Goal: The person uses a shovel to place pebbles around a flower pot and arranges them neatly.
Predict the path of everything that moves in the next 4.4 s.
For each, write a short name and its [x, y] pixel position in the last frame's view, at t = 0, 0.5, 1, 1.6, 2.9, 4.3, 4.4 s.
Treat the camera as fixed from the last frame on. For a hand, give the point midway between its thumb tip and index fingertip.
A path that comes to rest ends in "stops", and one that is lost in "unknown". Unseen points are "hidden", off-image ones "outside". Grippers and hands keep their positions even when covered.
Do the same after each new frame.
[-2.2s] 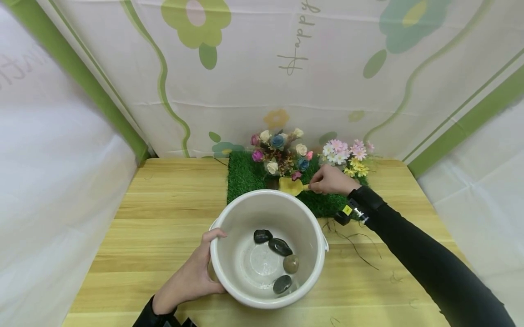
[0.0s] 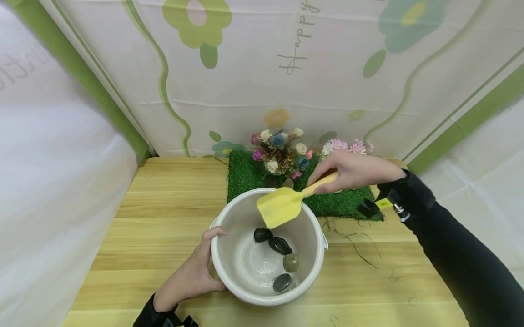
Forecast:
yellow toy shovel: [292, 201] [276, 227] [278, 242] [280, 251] [271, 263] hidden hidden
smooth gray oval pebble: [282, 282] [282, 282] [282, 282] [282, 282] [264, 291] [255, 286] [255, 286]
right hand: [315, 191] [291, 215] [285, 233] [284, 230] [275, 250] unknown

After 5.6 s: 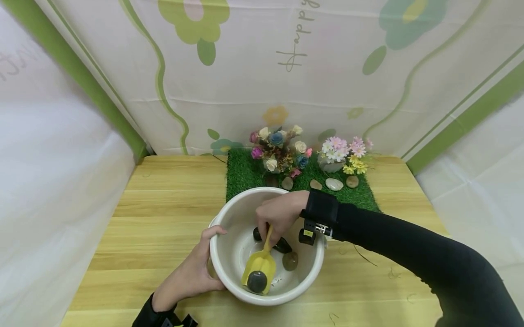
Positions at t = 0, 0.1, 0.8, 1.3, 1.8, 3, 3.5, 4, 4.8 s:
yellow toy shovel: [263, 260] [263, 260] [263, 254] [261, 249] [266, 227] [277, 179] [277, 185] [281, 184] [282, 183]
smooth gray oval pebble: [257, 282] [256, 282] [252, 278] [248, 273] [246, 246] [258, 178] [258, 184] [262, 182] [253, 180]
right hand: [268, 250] [268, 249] [272, 241] [277, 231] [288, 208] [298, 178] [294, 188] stops

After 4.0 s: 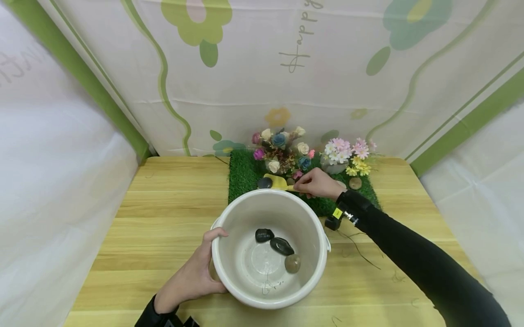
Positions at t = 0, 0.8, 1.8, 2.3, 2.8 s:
yellow toy shovel: [283, 185] [284, 184] [324, 193] [342, 209] hidden
right hand: [297, 190] [297, 189] [340, 206] [354, 223] unknown

